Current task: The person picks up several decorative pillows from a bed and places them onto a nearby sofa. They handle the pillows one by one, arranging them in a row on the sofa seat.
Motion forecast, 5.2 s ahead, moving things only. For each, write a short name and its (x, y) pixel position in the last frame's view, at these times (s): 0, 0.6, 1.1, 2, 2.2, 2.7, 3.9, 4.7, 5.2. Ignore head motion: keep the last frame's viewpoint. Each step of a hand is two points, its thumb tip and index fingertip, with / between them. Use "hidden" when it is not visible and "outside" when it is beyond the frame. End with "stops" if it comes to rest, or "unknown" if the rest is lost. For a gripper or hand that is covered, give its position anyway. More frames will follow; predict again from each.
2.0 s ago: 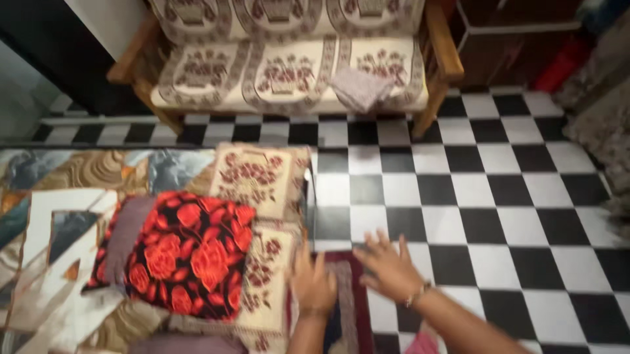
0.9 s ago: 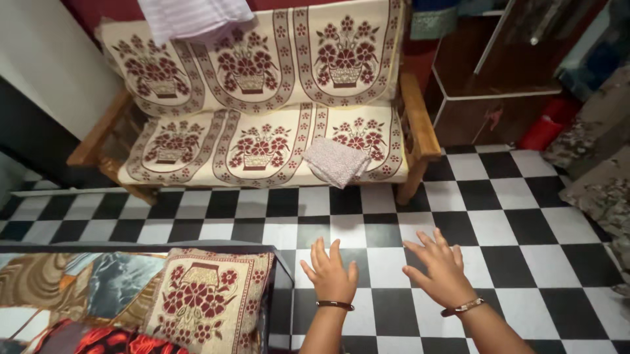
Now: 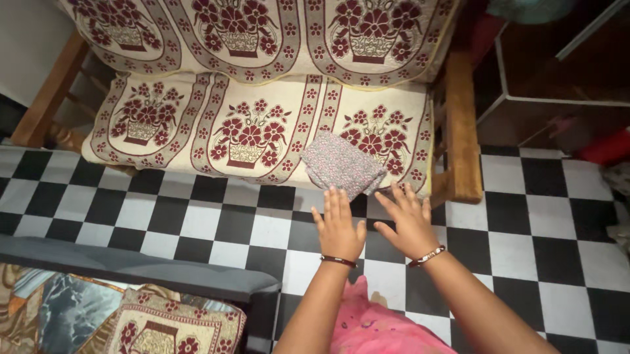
small folded floral cloth: (342, 165) (342, 165) (338, 164) (356, 137) (365, 140) (420, 154) (530, 84) hidden hidden
left hand: (363, 222)/(341, 190) (344, 160)/(328, 138) (327, 181)/(317, 168) (347, 157)/(346, 152) (346, 157)/(348, 144) (400, 163)/(405, 157) (379, 181)/(370, 179) (330, 183)/(318, 176) (341, 161)/(323, 157)
right hand: (376, 226)/(377, 193) (363, 171)/(364, 153) (363, 177)/(375, 165) (360, 157)/(352, 147) (363, 160)/(357, 157) (432, 156)/(425, 144) (403, 173)/(402, 164) (385, 178)/(394, 168) (354, 169)/(359, 161)

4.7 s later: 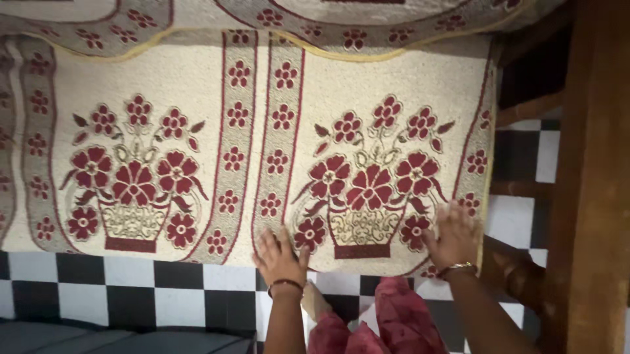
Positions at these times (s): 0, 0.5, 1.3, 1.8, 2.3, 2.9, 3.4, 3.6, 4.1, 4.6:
left hand: (306, 248)/(282, 228) (324, 195)/(285, 180) (336, 186)/(287, 174) (328, 190)/(289, 170) (276, 283)/(254, 252) outside outside outside outside outside
right hand: (422, 226)/(441, 201) (355, 207)/(362, 179) (456, 83)/(488, 56) (410, 215)/(433, 192) (429, 278)/(437, 243) outside outside outside outside outside

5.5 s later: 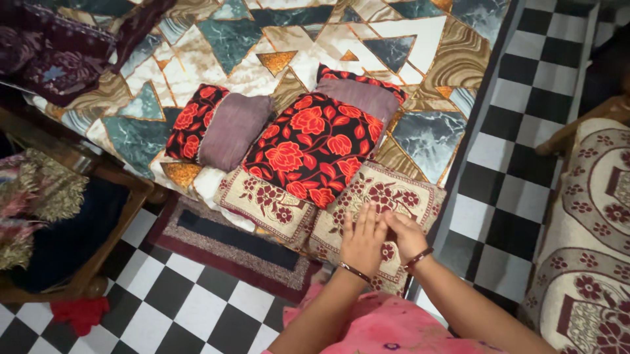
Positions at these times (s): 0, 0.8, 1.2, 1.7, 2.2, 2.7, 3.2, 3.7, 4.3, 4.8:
black pillow with red roses: (313, 148) (324, 151) (366, 193) (355, 202) (393, 198) (413, 188) (419, 190) (416, 190) (426, 198) (424, 196)
left hand: (378, 238)/(381, 212) (340, 175)/(336, 177) (342, 230)/(347, 223) (312, 207)/(296, 199) (359, 181)/(350, 163) (369, 190)/(345, 191) (373, 226)/(364, 210) (353, 189)/(343, 179) (353, 182)/(350, 195) (353, 175)/(349, 187)
right hand: (391, 214)/(381, 220) (438, 204)/(415, 217) (513, 177)/(488, 178) (398, 190)/(404, 184) (402, 204)/(401, 176) (382, 212)/(383, 194) (383, 212)/(390, 201) (382, 213)/(386, 204) (387, 195)/(388, 187) (368, 206)/(369, 195)

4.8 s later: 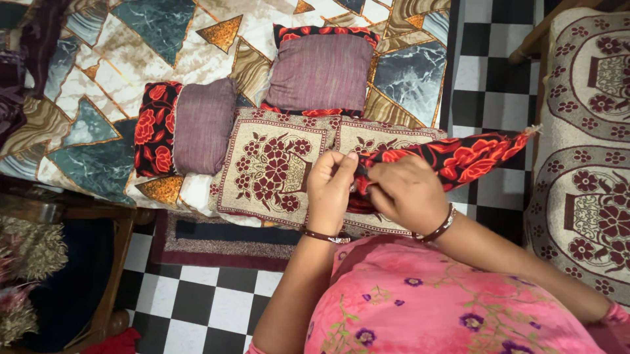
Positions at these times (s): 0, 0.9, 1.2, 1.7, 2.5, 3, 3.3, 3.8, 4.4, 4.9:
black pillow with red roses: (431, 167) (433, 164) (428, 171) (429, 167) (424, 172) (416, 181) (469, 162) (618, 234) outside outside
left hand: (352, 157)/(350, 171) (381, 191)/(361, 150) (367, 175)/(360, 168) (369, 180)/(355, 165) (364, 173)/(350, 170) (396, 186)/(384, 180) (415, 175)/(408, 175) (499, 176)/(501, 164) outside outside
right hand: (373, 189)/(373, 176) (394, 187)/(390, 177) (393, 178)/(406, 168) (385, 182)/(386, 177) (414, 184)/(411, 160) (434, 186)/(447, 159) (562, 205)/(581, 194) outside outside outside

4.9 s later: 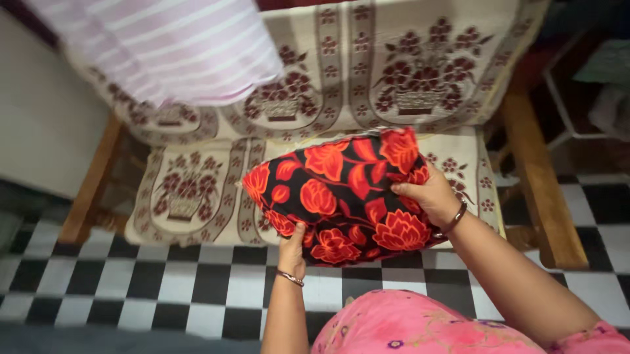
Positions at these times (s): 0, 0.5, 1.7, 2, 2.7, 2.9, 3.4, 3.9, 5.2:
black pillow with red roses: (340, 200) (425, 129) (427, 131) (424, 125) (424, 116) (425, 122) (425, 148) (425, 116) (430, 108)
left hand: (302, 223)/(297, 211) (345, 212)/(344, 212) (392, 210)/(379, 214) (398, 202)/(384, 206) (402, 200)/(389, 203) (403, 200)/(391, 202) (395, 206)/(389, 210) (400, 198)/(399, 202) (414, 85)/(409, 81)
right hand: (395, 189)/(394, 164) (460, 114)/(461, 92) (452, 102)/(451, 87) (454, 100)/(453, 88) (451, 83)/(443, 73) (434, 93)/(427, 82) (479, 136)/(478, 116) (440, 67)/(440, 67) (462, 94)/(476, 61)

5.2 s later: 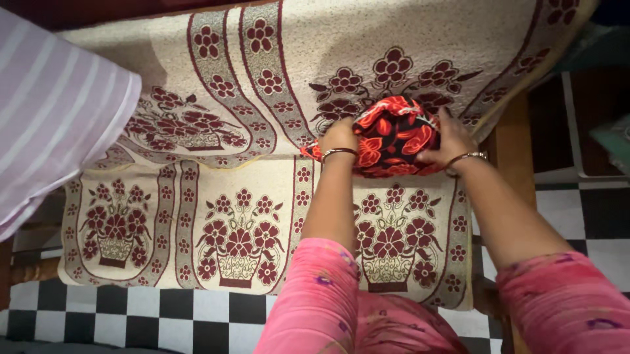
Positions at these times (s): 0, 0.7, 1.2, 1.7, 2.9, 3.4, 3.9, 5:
black pillow with red roses: (389, 141) (389, 134) (385, 135) (382, 140) (376, 138) (374, 138) (374, 138) hidden
left hand: (358, 136)/(351, 128) (348, 122)/(340, 110) (371, 145)/(339, 120) (357, 137)/(342, 124) (365, 163)/(343, 126) (342, 235)/(322, 202) (288, 314)/(246, 301) outside
right hand: (419, 155)/(441, 106) (429, 123)/(438, 114) (415, 142)/(430, 108) (414, 143)/(423, 123) (388, 166)/(403, 126) (364, 228)/(364, 187) (307, 295)/(285, 261) outside

